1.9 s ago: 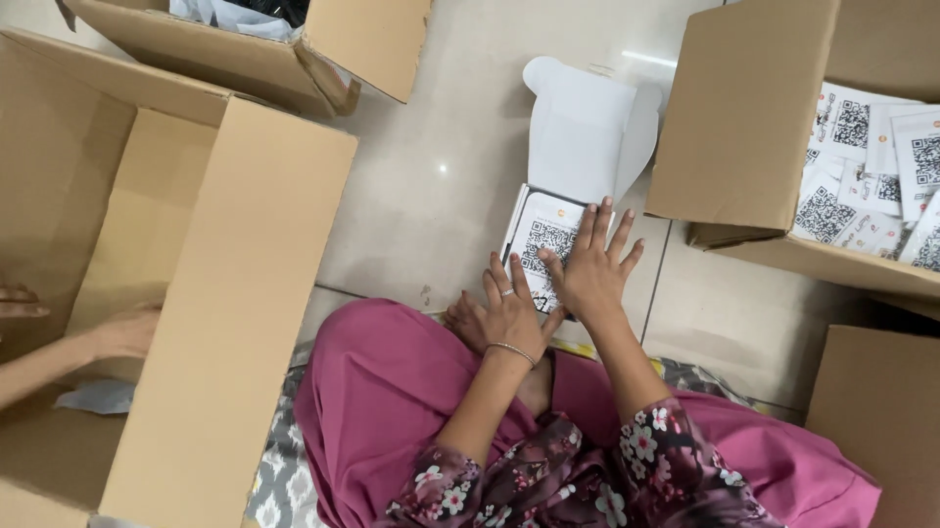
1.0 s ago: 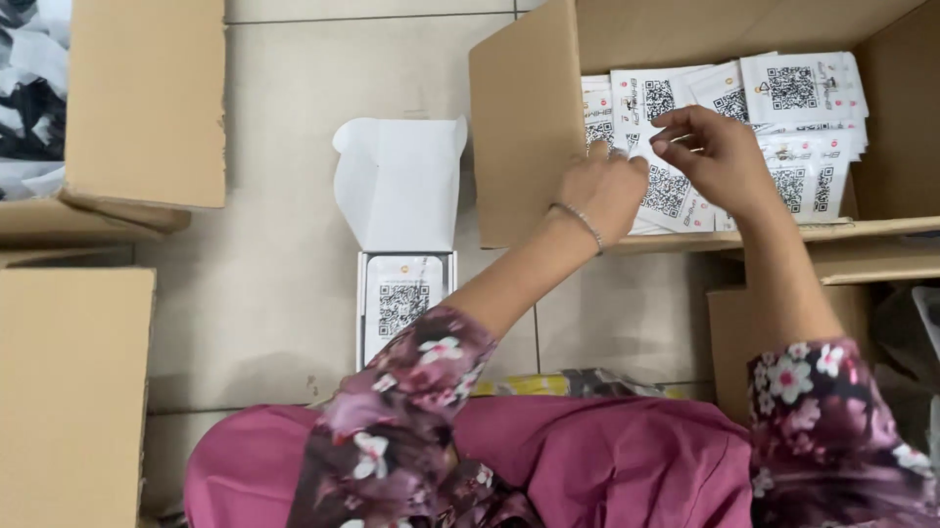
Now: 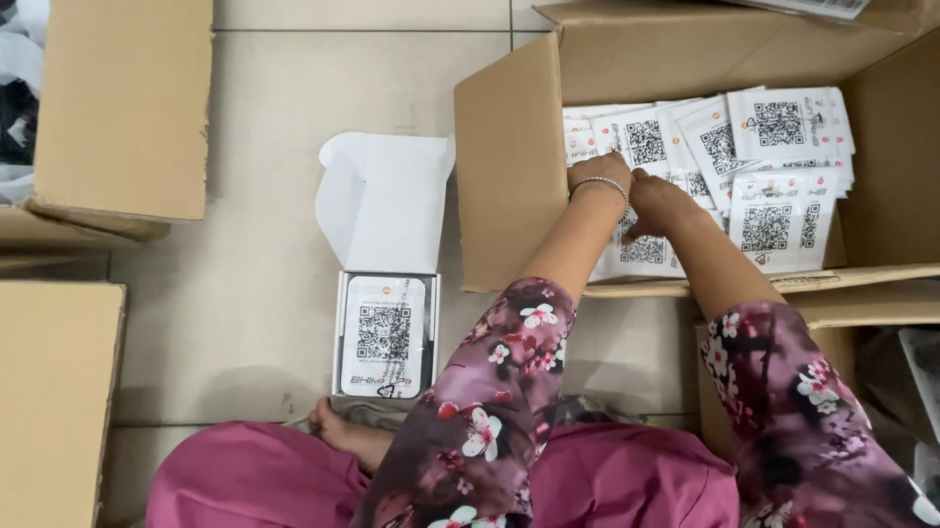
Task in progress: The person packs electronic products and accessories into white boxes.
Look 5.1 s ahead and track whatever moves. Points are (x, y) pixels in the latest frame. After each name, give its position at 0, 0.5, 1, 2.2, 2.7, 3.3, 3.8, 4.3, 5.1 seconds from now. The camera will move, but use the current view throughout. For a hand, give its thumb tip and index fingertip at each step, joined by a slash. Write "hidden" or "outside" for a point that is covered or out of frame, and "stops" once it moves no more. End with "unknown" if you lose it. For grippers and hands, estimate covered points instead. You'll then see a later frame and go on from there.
white product box: (388, 308) (388, 308) (388, 308) (388, 308) (364, 348) (369, 347) (372, 356) (392, 363) (365, 374)
QR code card packet: (634, 227) (648, 210) (449, 346) (353, 358) (371, 357) (371, 357) hidden hidden hidden
left hand: (621, 176)/(611, 166) (626, 166)/(621, 139) (457, 287)/(424, 215) (246, 206)/(313, 204) (327, 338)/(320, 284) (337, 341)/(318, 291) (332, 376)/(328, 317) (332, 376)/(343, 338) (233, 373)/(294, 305)
right hand: (626, 236)/(630, 196) (638, 179)/(645, 171) (521, 277)/(543, 233) (391, 312)/(399, 277) (408, 332)/(402, 277) (415, 347)/(404, 295) (424, 393)/(403, 336) (429, 387)/(413, 365) (436, 431)/(426, 334)

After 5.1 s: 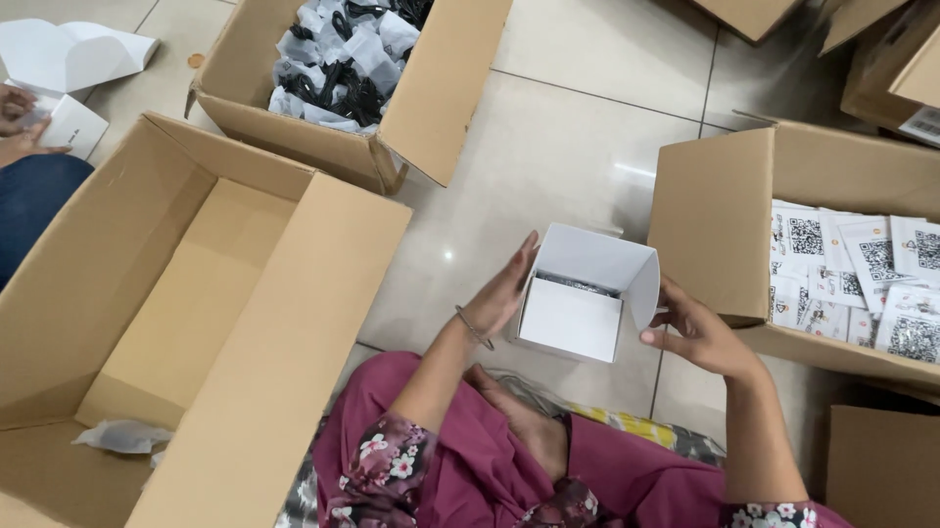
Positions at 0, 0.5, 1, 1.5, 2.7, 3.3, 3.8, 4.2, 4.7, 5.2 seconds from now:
white product box: (580, 296) (582, 311) (583, 307) (582, 308) (584, 292) (600, 299) (593, 316) (595, 315) (596, 321) (562, 344)
left hand: (518, 254)/(535, 236) (539, 304)/(547, 262) (570, 322)/(542, 297) (566, 339)/(544, 293) (642, 378)/(627, 341) (564, 321)/(598, 258) (574, 346)/(582, 285) (588, 352)/(586, 285) (592, 316)/(580, 259) (508, 310)/(534, 307)
right hand: (642, 343)/(644, 271) (639, 324)/(630, 284) (597, 333)/(606, 310) (581, 341)/(614, 310) (594, 271)/(569, 269) (594, 317)/(617, 263) (607, 355)/(606, 283) (611, 356)/(605, 283) (594, 358)/(642, 278) (566, 388)/(577, 353)

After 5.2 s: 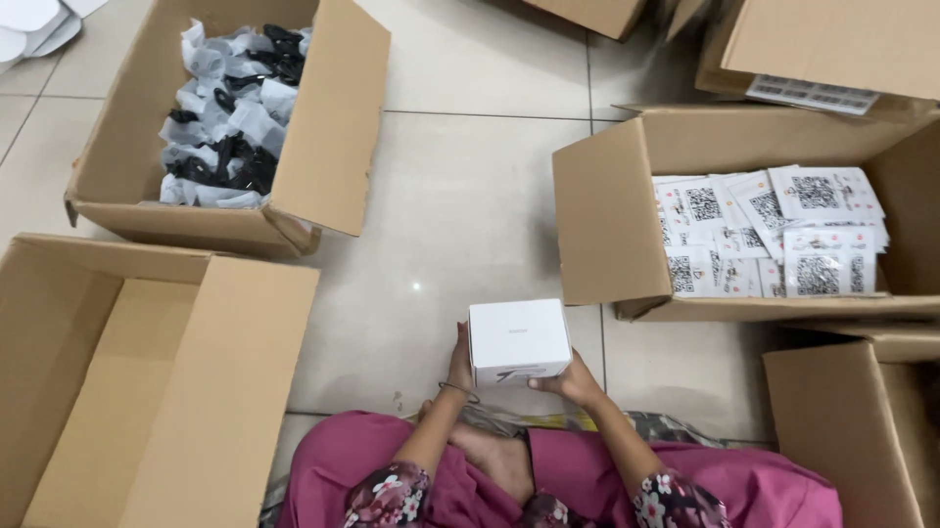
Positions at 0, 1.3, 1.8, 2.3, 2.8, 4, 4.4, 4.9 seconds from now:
white product box: (519, 343) outside outside hidden hidden hidden hidden hidden
white product box: hidden hidden hidden hidden outside outside (557, 392) (579, 350)
left hand: (459, 324)/(486, 314) outside outside (500, 511)/(447, 416) outside outside (517, 370)/(494, 332) (543, 327)/(534, 307)
right hand: (531, 385)/(534, 349) outside outside (432, 478)/(417, 440) outside outside (614, 388)/(604, 349) (626, 358)/(639, 354)

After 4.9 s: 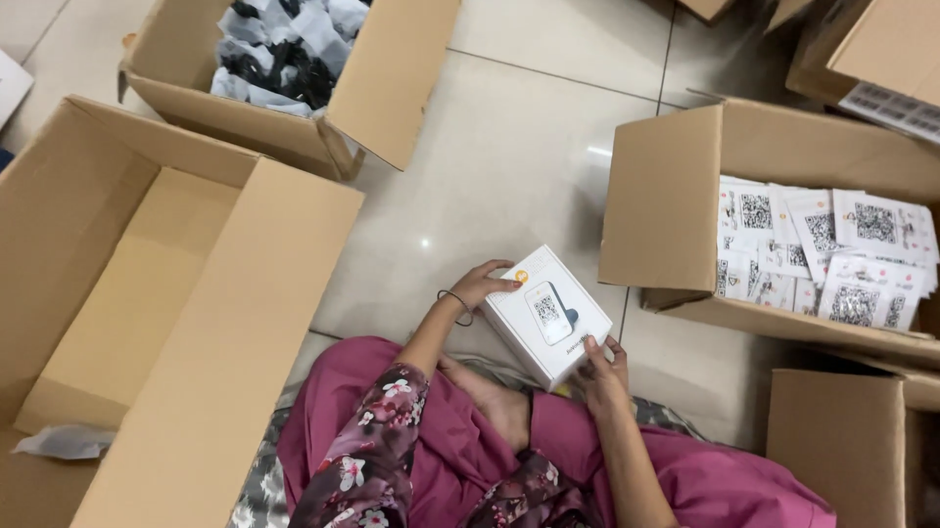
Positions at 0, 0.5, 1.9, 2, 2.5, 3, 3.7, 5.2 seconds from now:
white product box: (545, 315) (540, 284) (513, 221) (520, 237) (520, 257) stops
plastic-wrapped QR speaker device: hidden hidden hidden hidden hidden hidden outside (615, 359)
left hand: (517, 286)/(515, 265) (480, 346)/(505, 255) (461, 124)/(420, 92) (515, 226)/(517, 172) (504, 303)/(533, 236) (506, 293)/(528, 231) (648, 342)/(650, 333) (586, 354)/(606, 343)
right hand: (592, 337)/(607, 337) (609, 336)/(597, 327) (488, 306)/(492, 274) (489, 332)/(492, 293) (500, 374)/(494, 345) (481, 381)/(493, 363) (760, 435)/(781, 393) (651, 365)/(653, 361)

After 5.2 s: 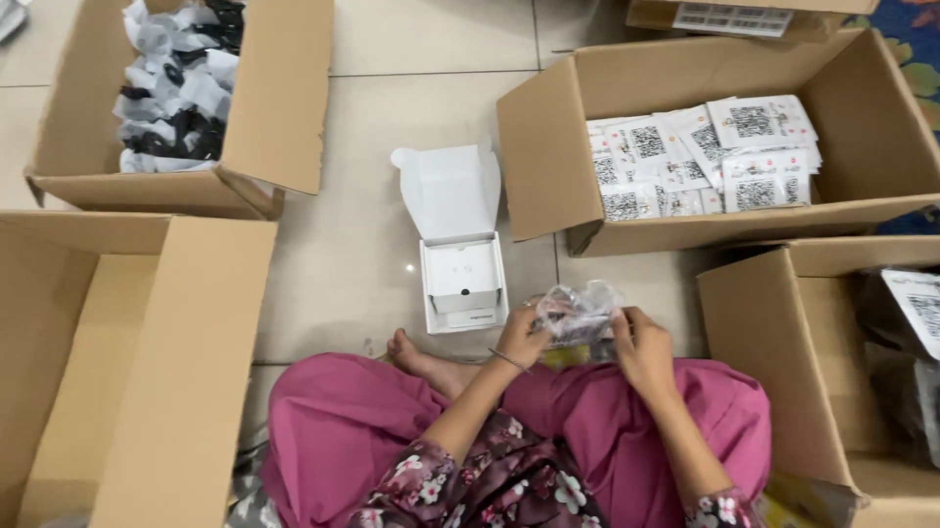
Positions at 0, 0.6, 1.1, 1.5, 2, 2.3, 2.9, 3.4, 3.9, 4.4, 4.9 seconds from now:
QR code card packet: hidden hidden hidden hidden hidden hidden hidden hidden (615, 194) (628, 195) (565, 176)
plastic-wrapped QR speaker device: (579, 323) (557, 325) (564, 335) (522, 279) (472, 278) (477, 273) (472, 274) (472, 278) (439, 280) stops
left hand: (552, 326)/(567, 310) (563, 288)/(551, 274) (553, 330)/(554, 307) (502, 243)/(493, 239) (465, 235)/(452, 239) (464, 231)/(447, 243) (448, 244)/(428, 224) (458, 243)/(443, 223) (625, 153)/(632, 143) (612, 171)/(607, 169) (535, 170)/(525, 173)
right hand: (617, 320)/(619, 317) (568, 300)/(562, 301) (582, 305)/(578, 294) (582, 310)/(590, 278) (496, 303)/(485, 303) (500, 295)/(507, 286) (500, 312)/(500, 293) (496, 314)/(497, 292) (635, 160)/(634, 155) (630, 185)/(627, 172) (602, 165)/(613, 133)

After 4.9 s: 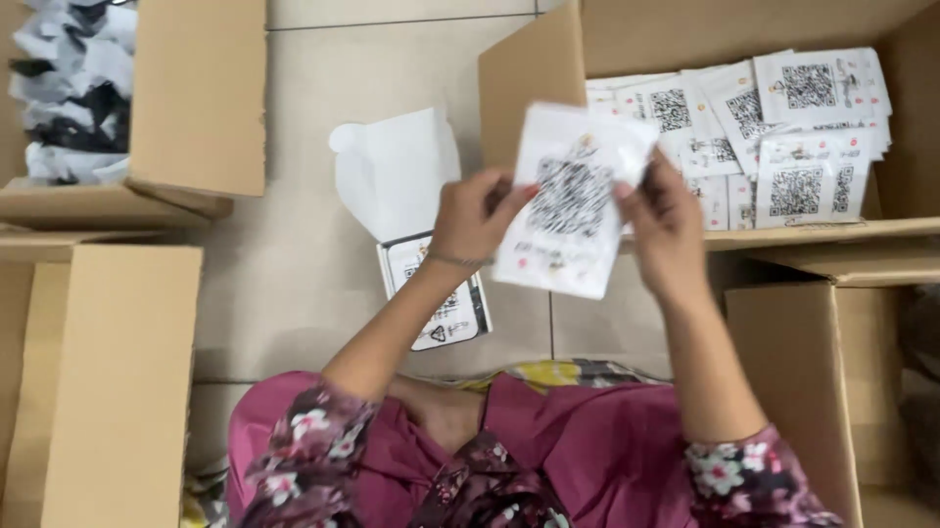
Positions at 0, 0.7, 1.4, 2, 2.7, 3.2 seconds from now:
white product box: (423, 261) (423, 261) (444, 302) (446, 303) (455, 315) (452, 317)
QR code card packet: (571, 199) (452, 290) (441, 326) hidden hidden hidden
left hand: (532, 191)/(521, 192) (430, 284)/(389, 245) (399, 283)/(396, 229) (395, 294)/(402, 257) (408, 344)/(431, 311) (401, 302)/(393, 295)
right hand: (621, 185)/(639, 139) (485, 273)/(477, 241) (500, 269)/(504, 210) (490, 342)/(482, 265) (508, 340)/(484, 301) (488, 283)/(488, 282)

